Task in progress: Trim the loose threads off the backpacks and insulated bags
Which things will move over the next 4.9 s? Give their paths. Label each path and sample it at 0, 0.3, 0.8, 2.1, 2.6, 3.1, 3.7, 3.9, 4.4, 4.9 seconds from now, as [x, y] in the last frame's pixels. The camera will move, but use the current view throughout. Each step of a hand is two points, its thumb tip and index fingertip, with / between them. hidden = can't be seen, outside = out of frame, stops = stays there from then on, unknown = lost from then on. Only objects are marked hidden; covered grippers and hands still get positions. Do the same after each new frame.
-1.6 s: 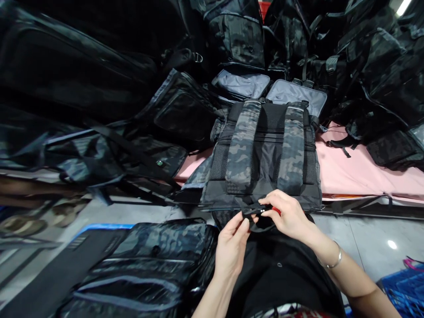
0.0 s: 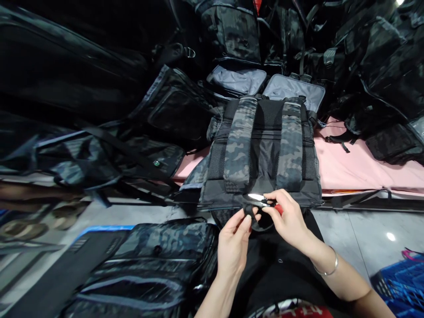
red-handled thread snips: [267, 202] [268, 208] [269, 202] [270, 206] [311, 198] [310, 228] [304, 220] [296, 221] [295, 227] [298, 227]
left hand: [251, 217]/[250, 208] [252, 217]/[250, 207] [254, 217]/[252, 207] [252, 218]/[250, 208] [258, 225]/[249, 212] [276, 221]/[275, 218] [267, 213]/[271, 211] [270, 223]/[272, 220] [276, 228]/[275, 219] [273, 224]/[276, 218]
right hand: [267, 206]/[263, 200] [270, 210]/[262, 205] [266, 204]/[263, 199] [268, 205]/[264, 207] [304, 201]/[305, 193] [302, 230]/[301, 221] [298, 223]/[298, 219] [283, 221]/[291, 229] [285, 212]/[286, 222] [290, 230]/[291, 223]

